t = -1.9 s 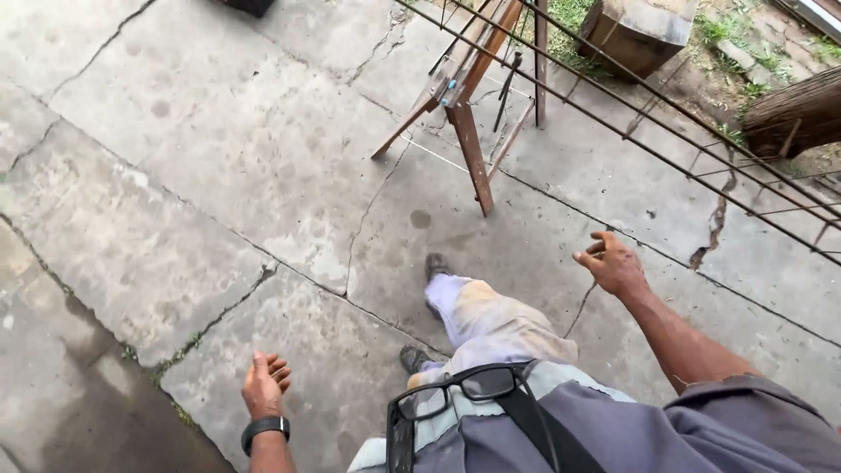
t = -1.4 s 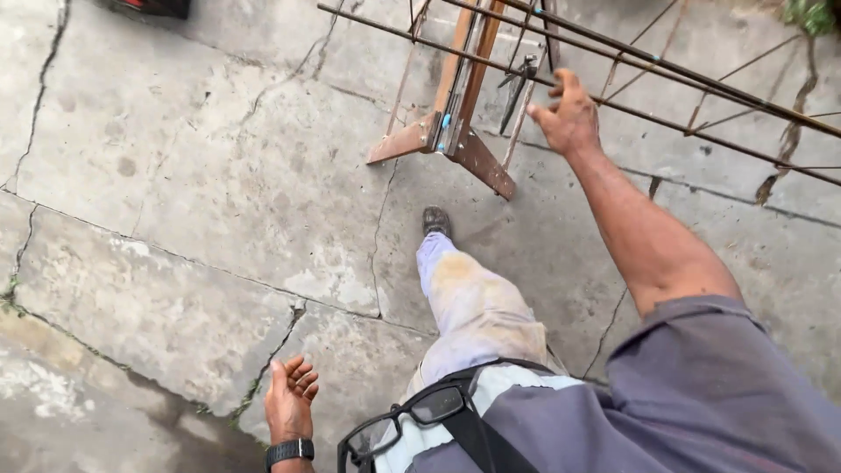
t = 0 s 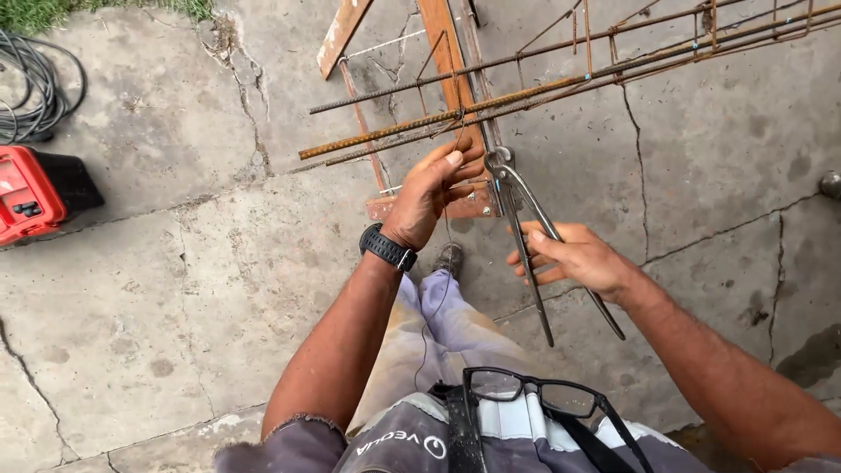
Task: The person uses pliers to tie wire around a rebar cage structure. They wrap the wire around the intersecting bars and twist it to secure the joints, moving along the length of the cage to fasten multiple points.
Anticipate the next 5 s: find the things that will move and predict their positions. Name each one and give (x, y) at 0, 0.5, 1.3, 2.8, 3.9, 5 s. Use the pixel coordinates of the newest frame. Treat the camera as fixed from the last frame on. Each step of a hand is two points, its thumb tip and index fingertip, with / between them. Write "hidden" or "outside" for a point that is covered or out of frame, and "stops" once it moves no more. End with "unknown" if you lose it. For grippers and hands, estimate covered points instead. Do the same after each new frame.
long steel tying pliers: (539, 236) (526, 214) (507, 206) (478, 200) (502, 203) (500, 213)
thin piece of tie wire: (444, 223) (447, 221) (453, 238) (508, 266) (531, 285) (530, 286)
left hand: (459, 155)/(467, 138) (476, 155)/(478, 127) (491, 144)/(484, 140) (471, 82)/(472, 99) (544, 183)/(519, 200) (540, 225)/(516, 231)
right hand: (532, 233)/(515, 232) (516, 202)/(501, 204) (526, 248)/(524, 265) (498, 276)/(502, 265) (511, 283)/(524, 289) (501, 296)/(522, 299)

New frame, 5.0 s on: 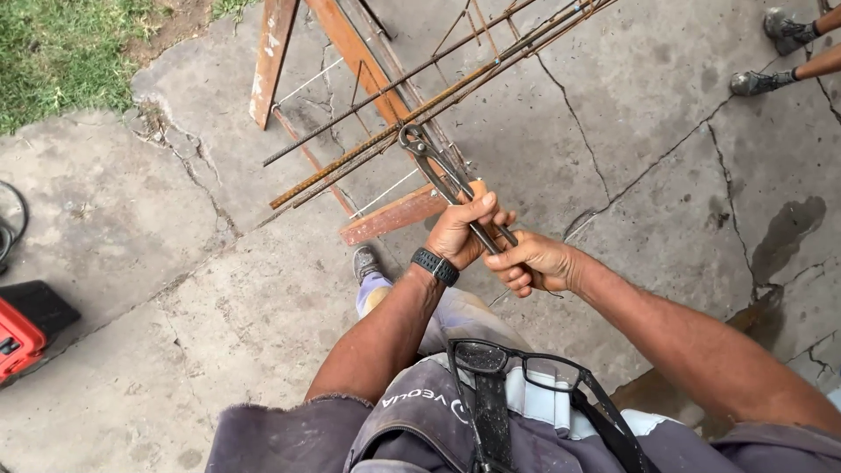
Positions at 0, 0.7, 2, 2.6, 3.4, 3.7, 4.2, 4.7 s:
long steel tying pliers: (461, 197) (478, 185) (473, 228) (558, 174) (687, 90) (584, 140) (441, 161) (597, 195)
thin piece of tie wire: (506, 250) (521, 221) (494, 270) (492, 261) (346, 47) (282, 81) (313, 140) (520, 179)
left hand: (497, 196)/(479, 207) (485, 145)/(488, 177) (461, 192)/(468, 204) (513, 214)/(502, 235) (362, 94)/(394, 110) (293, 130)/(320, 140) (322, 167)/(318, 165) (519, 179)/(504, 192)
right hand: (485, 267)/(504, 264) (514, 225)/(531, 214) (498, 261)/(481, 258) (552, 255)/(542, 228) (674, 109)/(648, 39) (547, 179)/(522, 183) (449, 185)/(462, 198) (585, 186)/(568, 191)

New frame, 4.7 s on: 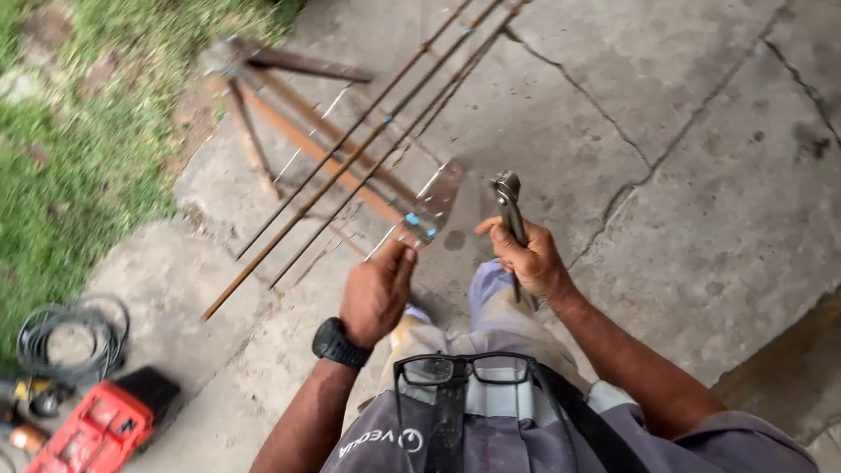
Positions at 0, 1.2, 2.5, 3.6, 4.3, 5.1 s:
long steel tying pliers: (514, 234) outside outside outside outside outside
thin piece of tie wire: (417, 244) outside outside outside outside outside
left hand: (409, 249)/(407, 259) outside outside outside outside outside
right hand: (495, 230)/(485, 235) outside outside outside outside outside

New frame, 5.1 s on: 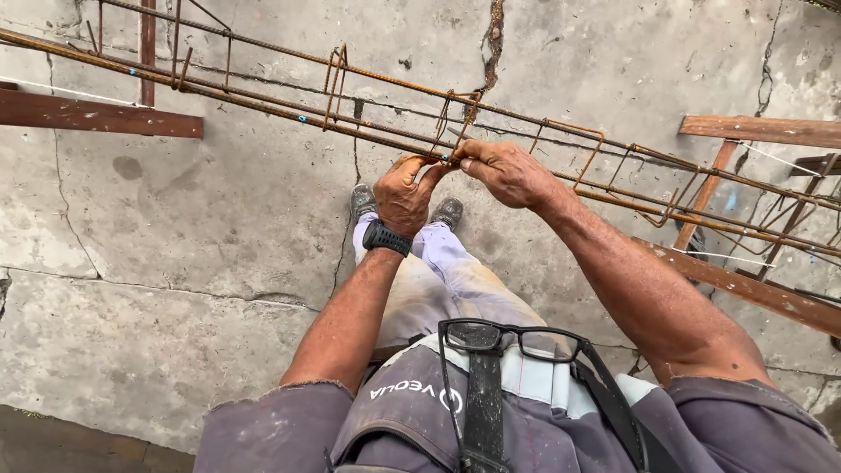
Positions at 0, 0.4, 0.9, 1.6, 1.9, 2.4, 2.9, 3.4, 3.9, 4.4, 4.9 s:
thin piece of tie wire: (427, 171) (430, 165) (425, 153) (430, 158) (442, 154) (444, 152) (451, 148) (456, 124) (448, 142) (455, 152) (450, 150)
left hand: (445, 163)/(437, 158) (447, 157)/(444, 156) (429, 166)/(425, 167) (427, 169)/(434, 153) (441, 166)/(452, 149) (447, 155)/(456, 147) (449, 153)/(455, 148) (448, 145)/(438, 163) stops
right hand: (463, 160)/(456, 164) (450, 146)/(464, 169) (453, 138)/(471, 165) (451, 137)/(469, 166) (447, 137)/(468, 166) (448, 136)/(469, 165) (457, 128)/(469, 159) (470, 74)/(479, 98) (454, 137)/(470, 155) (460, 179)/(467, 186) (480, 168)/(486, 158)

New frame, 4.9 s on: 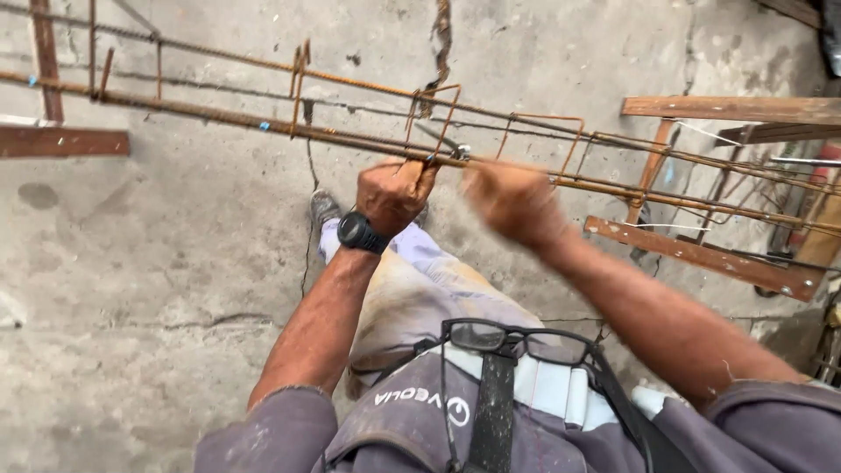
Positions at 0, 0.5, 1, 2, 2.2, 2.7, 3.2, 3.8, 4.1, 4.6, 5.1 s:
long steel tying pliers: (447, 145) (447, 145) (447, 145) (447, 145) (447, 145) (447, 145) (447, 145) (447, 145) (447, 145) (448, 139) (566, 267)
thin piece of tie wire: (432, 159) (427, 160) (430, 161) (420, 168) (426, 170) (429, 180) (418, 174) (399, 246) (393, 232) (370, 224) (366, 225)
left hand: (435, 159)/(420, 172) (433, 163)/(419, 171) (432, 161)/(420, 172) (429, 162)/(426, 167) (426, 177)/(426, 158) (428, 191)/(420, 167) (422, 183)/(412, 189) (423, 180)/(434, 171) (416, 180)/(433, 174) (412, 173)/(426, 169) (412, 184)/(428, 173)
right hand: (466, 175)/(471, 164) (427, 160)/(429, 174) (452, 144)/(446, 142) (421, 159)/(433, 161) (424, 152)/(441, 155) (427, 155)/(447, 160) (438, 156)/(450, 168) (441, 155)/(448, 155) (462, 200)/(481, 196) (446, 150)/(458, 142) (577, 258)/(591, 246)

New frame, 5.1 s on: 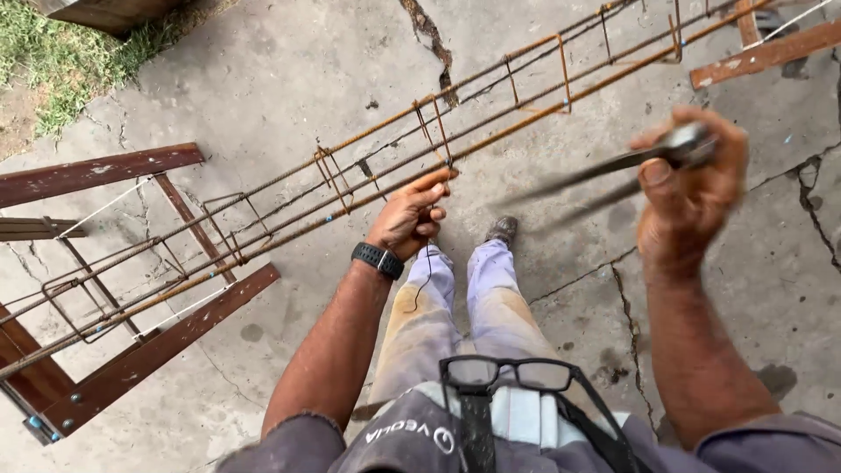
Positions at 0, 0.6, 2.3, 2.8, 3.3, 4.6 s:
long steel tying pliers: (624, 175) (506, 247) (464, 216) (466, 201) (479, 230) (480, 243)
left hand: (443, 189)/(452, 171) (447, 183)/(451, 166) (483, 189)/(465, 193) (498, 183)/(470, 191) (491, 181)/(480, 210) (482, 179)/(482, 206)
right hand: (612, 167)/(622, 146) (488, 235)/(481, 251) unknown

